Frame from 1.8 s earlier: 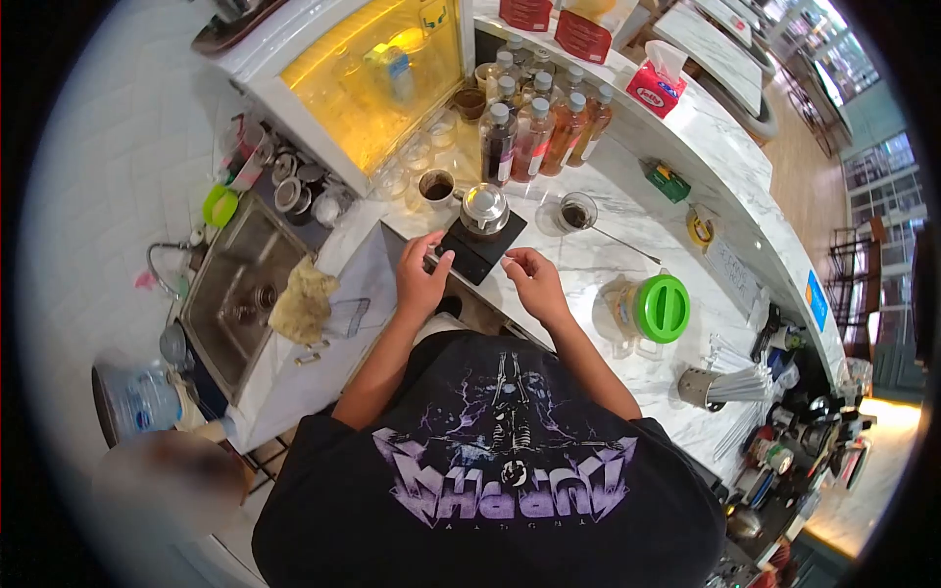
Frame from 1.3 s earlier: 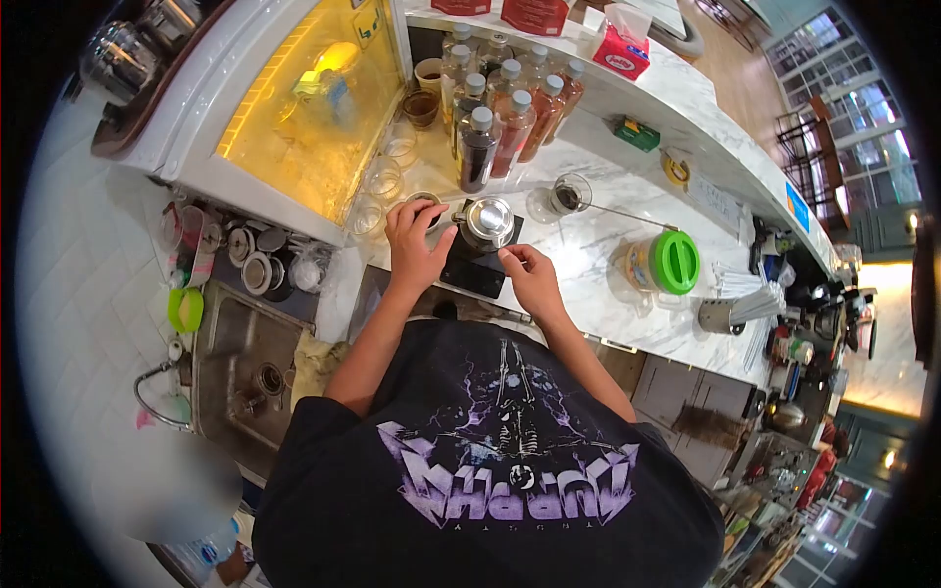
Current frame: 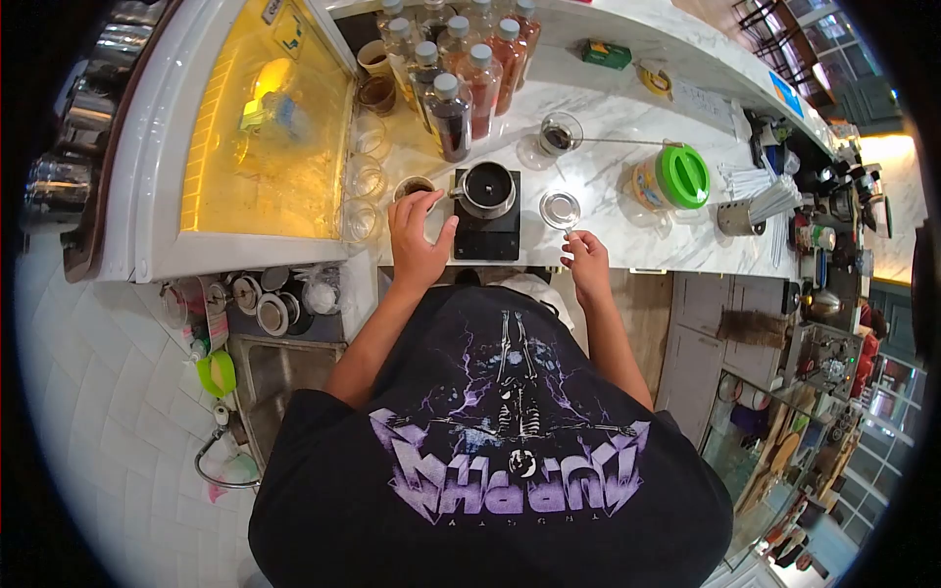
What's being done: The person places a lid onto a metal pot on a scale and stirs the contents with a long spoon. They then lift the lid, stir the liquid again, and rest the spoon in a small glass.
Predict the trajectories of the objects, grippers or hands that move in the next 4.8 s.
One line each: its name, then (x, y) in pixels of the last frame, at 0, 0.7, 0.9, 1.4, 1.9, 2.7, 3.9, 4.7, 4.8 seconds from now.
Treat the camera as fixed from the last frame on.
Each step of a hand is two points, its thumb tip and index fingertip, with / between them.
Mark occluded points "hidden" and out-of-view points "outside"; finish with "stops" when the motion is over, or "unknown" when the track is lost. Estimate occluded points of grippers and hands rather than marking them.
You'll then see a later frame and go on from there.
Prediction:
round metal lid: (560, 209) (545, 243) stops
long metal bar spoon: (609, 141) (609, 141) (609, 141) (609, 141) (609, 141) (637, 150) (555, 208) (547, 205) (543, 210)
left hand: (454, 221)/(442, 194) (465, 250)/(457, 229) (468, 260)/(463, 239) (489, 264)/(485, 245) (543, 252)/(541, 234) (467, 241)/(458, 223) (453, 200)/(450, 187) stops
right hand: (568, 234)/(563, 235) (550, 259)/(545, 265) (546, 266)/(541, 271) (574, 267)/(570, 267) (616, 153)/(626, 146) (643, 150)/(631, 145) (554, 210)/(540, 203) (545, 207)/(532, 200) (539, 211)/(525, 208)

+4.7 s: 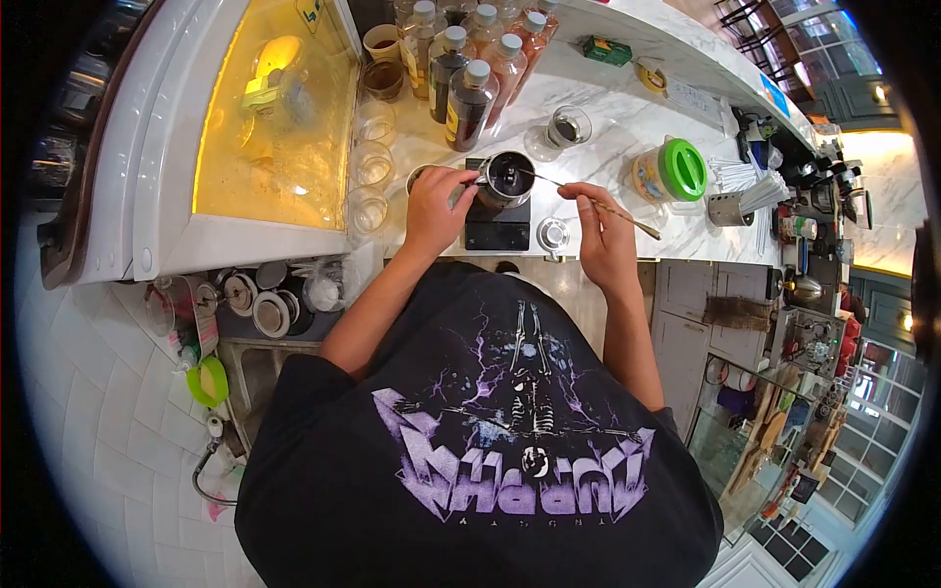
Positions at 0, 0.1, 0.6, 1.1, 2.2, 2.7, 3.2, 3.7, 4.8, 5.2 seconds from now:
long metal bar spoon: (582, 196) (578, 201) (583, 203) (589, 197) (600, 185) (602, 174) (597, 174) (600, 176) (600, 166) (603, 163)
right hand: (581, 198)/(567, 191) (575, 201)/(558, 198) (575, 203)/(561, 197) (584, 196)/(567, 197) (598, 186)/(581, 187) (597, 179)/(583, 175) (595, 176)/(581, 176) (593, 180)/(580, 178) (597, 168)/(581, 168) (597, 166)/(582, 163)

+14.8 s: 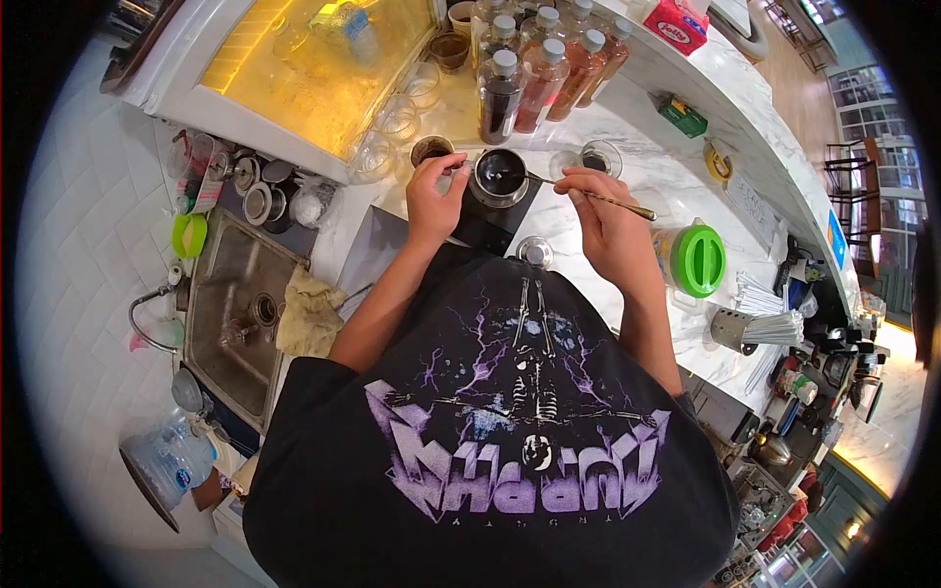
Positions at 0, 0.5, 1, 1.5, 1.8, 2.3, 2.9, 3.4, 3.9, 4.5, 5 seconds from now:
right hand: (569, 197)/(563, 188) (564, 201)/(558, 191) (564, 201)/(558, 192) (566, 197)/(561, 189) (565, 196)/(559, 190) (560, 195)/(556, 191) (557, 183)/(556, 179) (552, 189)/(558, 186) (545, 194)/(548, 192) (575, 173)/(576, 181) (576, 168)/(577, 178)

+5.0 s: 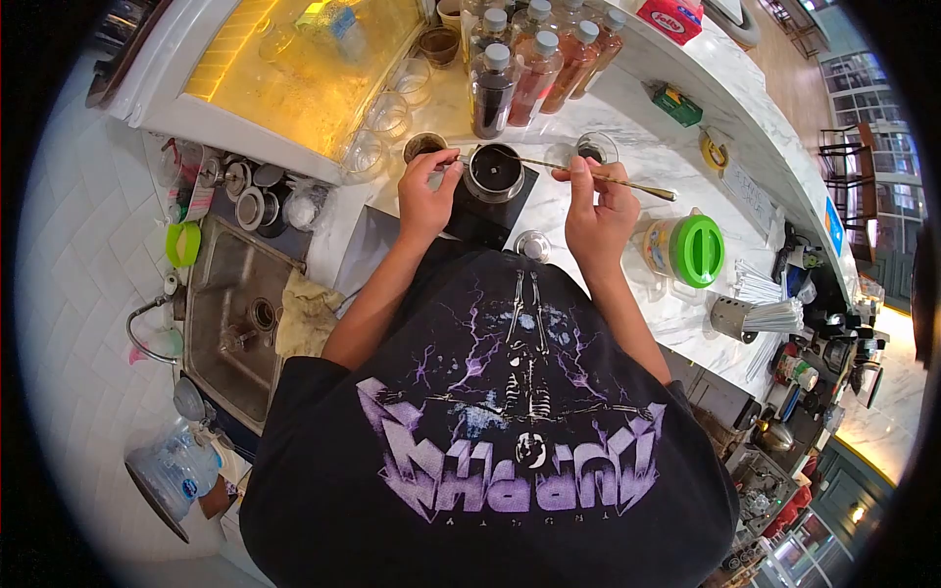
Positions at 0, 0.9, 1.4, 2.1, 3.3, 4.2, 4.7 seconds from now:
long metal bar spoon: (582, 172) (570, 179) (569, 180) (559, 172) (560, 184) (565, 182) (567, 181)
right hand: (574, 162)/(575, 172) (551, 174)/(551, 170) (549, 178)/(555, 176) (542, 168)/(547, 170) (547, 176)/(548, 176) (549, 172)/(551, 173) (554, 172)/(553, 172)

